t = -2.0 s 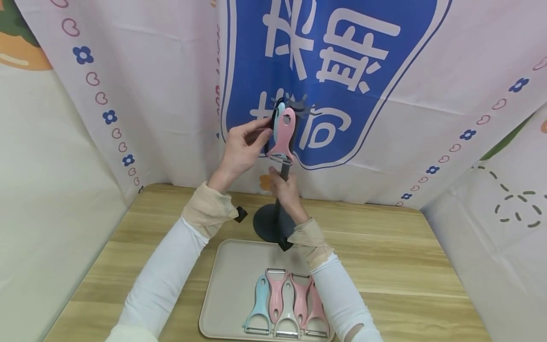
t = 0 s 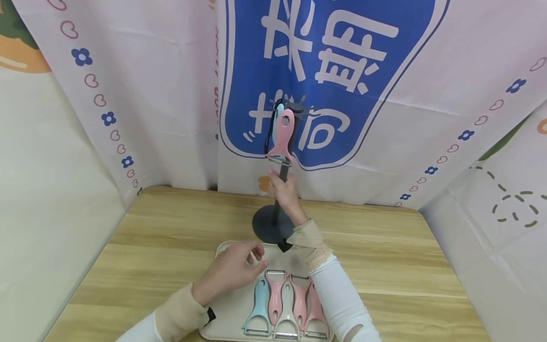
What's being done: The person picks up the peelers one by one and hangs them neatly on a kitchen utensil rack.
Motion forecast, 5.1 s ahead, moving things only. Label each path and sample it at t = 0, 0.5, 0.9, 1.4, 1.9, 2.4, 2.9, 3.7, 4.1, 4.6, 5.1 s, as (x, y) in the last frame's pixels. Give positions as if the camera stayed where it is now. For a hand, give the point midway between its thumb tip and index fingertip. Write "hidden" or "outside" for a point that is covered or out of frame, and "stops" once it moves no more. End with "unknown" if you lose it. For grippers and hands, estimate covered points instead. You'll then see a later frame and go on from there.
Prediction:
light blue peeler: (260, 308) (260, 308) (260, 308) (258, 310) (256, 302) (252, 286) (249, 256) (243, 218) (246, 204) (244, 174) (252, 146)
left hand: (258, 260) (257, 282) (258, 287) (257, 286) (253, 287) (251, 277) (246, 253) (238, 216) (240, 204) (239, 173) (245, 147)

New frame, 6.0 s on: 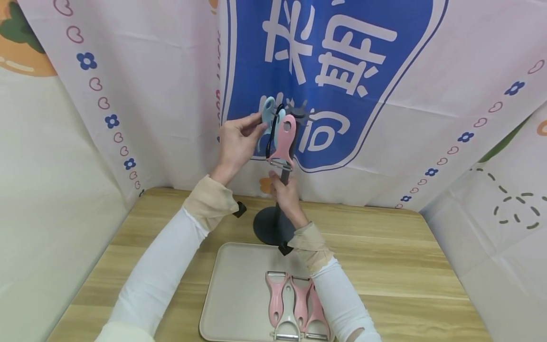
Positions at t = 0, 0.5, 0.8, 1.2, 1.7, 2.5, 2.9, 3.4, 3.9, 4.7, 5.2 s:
light blue peeler: (266, 116) (277, 105) (283, 100) (288, 102) stops
left hand: (259, 120) (267, 112) (269, 114) (270, 115) (269, 118) (269, 122) (263, 125) (259, 143) (269, 161) (288, 181) (284, 184)
right hand: (266, 182) (267, 182) (267, 181) (267, 182) (267, 183) (267, 181) (267, 181) (264, 183) (271, 194) (292, 263) (301, 289)

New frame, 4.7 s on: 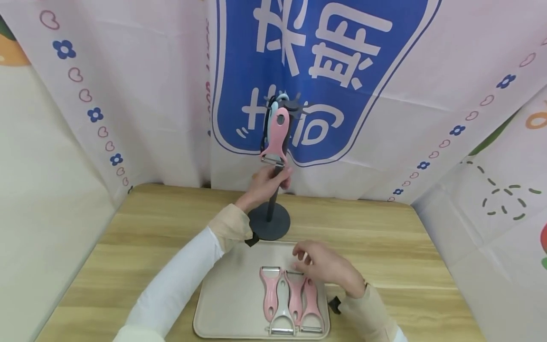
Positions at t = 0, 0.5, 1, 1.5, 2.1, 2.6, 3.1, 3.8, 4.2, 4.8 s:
pink peeler: (311, 305) (306, 311) (306, 312) (314, 296) (313, 271) (312, 250) (309, 213) (308, 181) (310, 166) (303, 141)
right hand: (286, 259) (296, 284) (298, 285) (304, 284) (302, 266) (300, 242) (299, 207) (300, 176) (303, 164) (297, 140)

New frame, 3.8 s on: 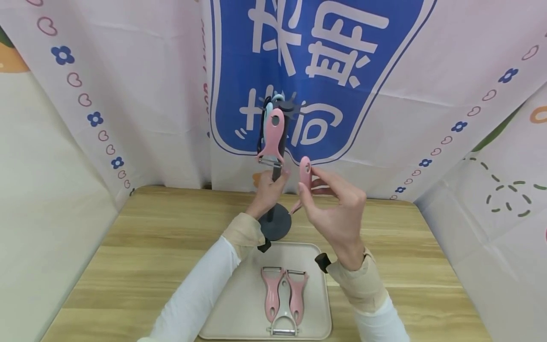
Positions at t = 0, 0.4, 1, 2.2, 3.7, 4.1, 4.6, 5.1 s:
pink peeler: (305, 181) (306, 166) (299, 141) (292, 134) stops
right hand: (297, 176) (300, 164) (293, 140) (284, 131) (290, 149) (294, 172) (289, 208) (280, 249)

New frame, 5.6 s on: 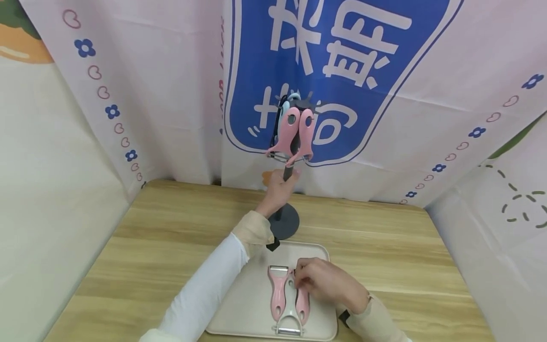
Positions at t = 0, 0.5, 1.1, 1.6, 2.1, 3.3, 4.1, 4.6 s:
pink peeler: (303, 298) (304, 300) (305, 299) (306, 286) (304, 278) (318, 207) (332, 170) (337, 148)
right hand: (290, 285) (293, 288) (297, 287) (301, 279) (299, 275) (313, 210) (325, 178) (329, 156)

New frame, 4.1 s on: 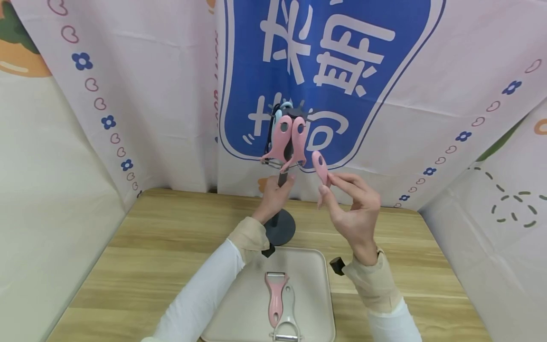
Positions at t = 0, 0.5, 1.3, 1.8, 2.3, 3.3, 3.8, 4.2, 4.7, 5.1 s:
pink peeler: (323, 174) (328, 153) (324, 138) (316, 137) (315, 138) (312, 140) stops
right hand: (317, 182) (321, 161) (317, 146) (311, 145) (309, 145) (308, 148) (307, 161) (295, 193) (285, 237) (281, 272)

